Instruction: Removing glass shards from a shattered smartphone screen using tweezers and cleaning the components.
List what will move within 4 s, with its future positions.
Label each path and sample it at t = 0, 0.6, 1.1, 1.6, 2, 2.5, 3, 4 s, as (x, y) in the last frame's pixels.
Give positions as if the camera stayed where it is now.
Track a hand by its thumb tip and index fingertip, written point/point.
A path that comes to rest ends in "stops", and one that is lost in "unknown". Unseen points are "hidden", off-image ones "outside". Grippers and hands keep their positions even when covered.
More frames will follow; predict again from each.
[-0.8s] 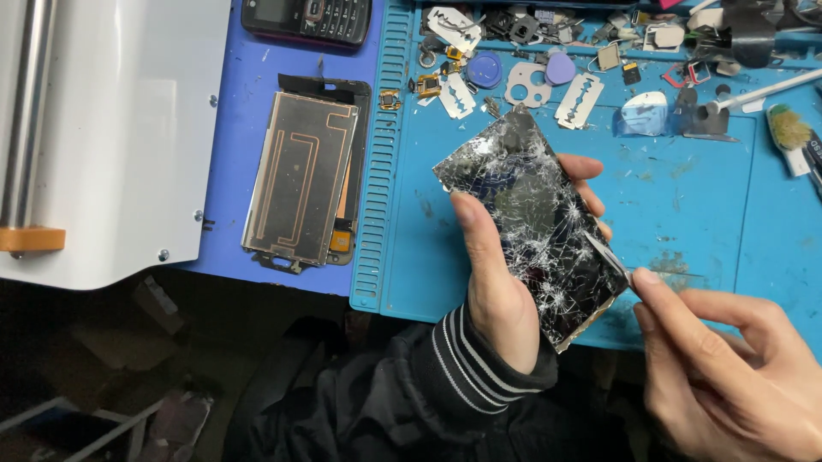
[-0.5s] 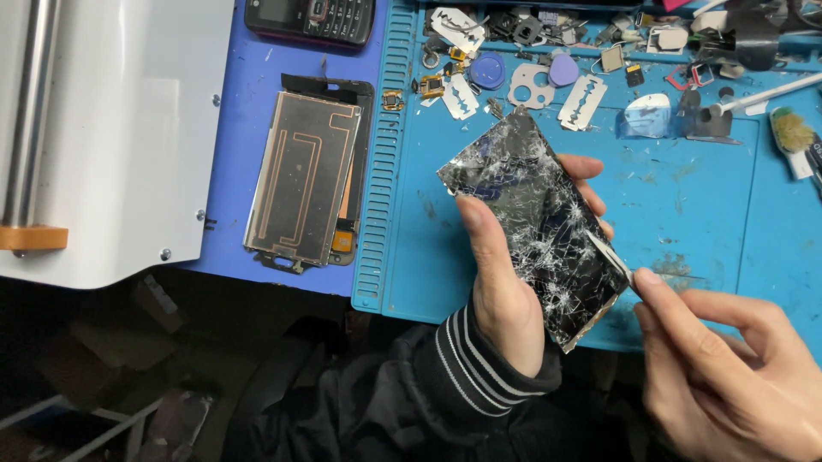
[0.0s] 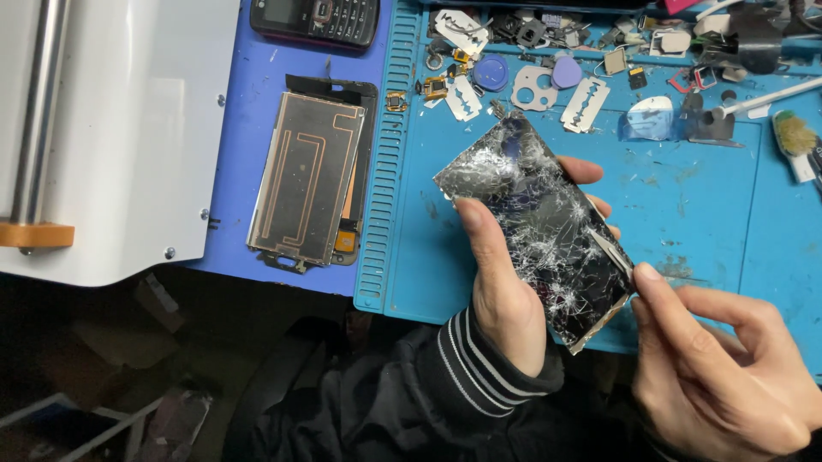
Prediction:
shattered smartphone screen: (537, 231) (531, 233) (532, 229) (532, 233) (532, 232) (538, 234) (554, 240) (542, 254)
metal tweezers: (623, 263) (624, 267) (624, 266) (621, 260) (620, 258) (675, 274) (647, 264) (635, 265)
left hand: (455, 206)/(578, 170) (444, 208)/(579, 172) (455, 226)/(580, 175) (447, 207)/(580, 173) (450, 218)/(574, 176) (442, 206)/(584, 170) (464, 198)/(608, 164) (439, 240)/(597, 173)
right hand: (653, 304)/(660, 276) (651, 316)/(658, 280) (652, 314)/(659, 281) (648, 299)/(657, 275) (642, 309)/(651, 272) (688, 320)/(706, 288) (668, 307)/(673, 272) (653, 306)/(659, 271)

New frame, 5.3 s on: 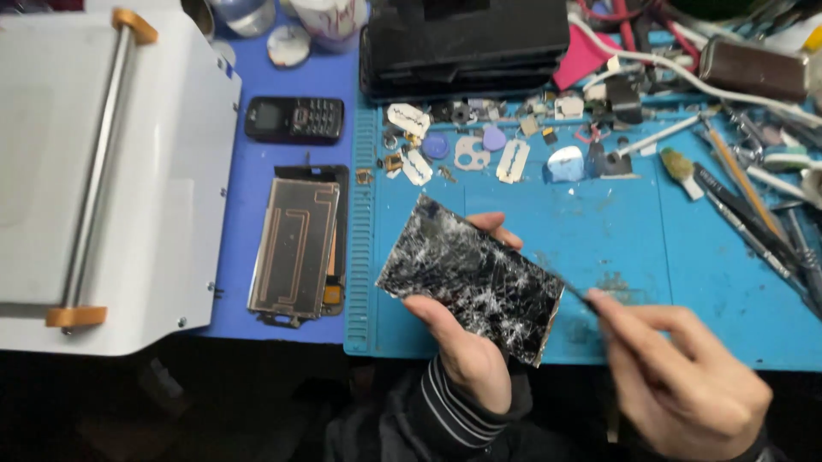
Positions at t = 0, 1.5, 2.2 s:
metal tweezers: (586, 300) (612, 297) (562, 298)
left hand: (401, 299)/(481, 223) (406, 255)/(499, 229) (405, 256)/(509, 233)
right hand: (617, 332)/(601, 296) (639, 323)/(633, 296) (601, 324)/(587, 299)

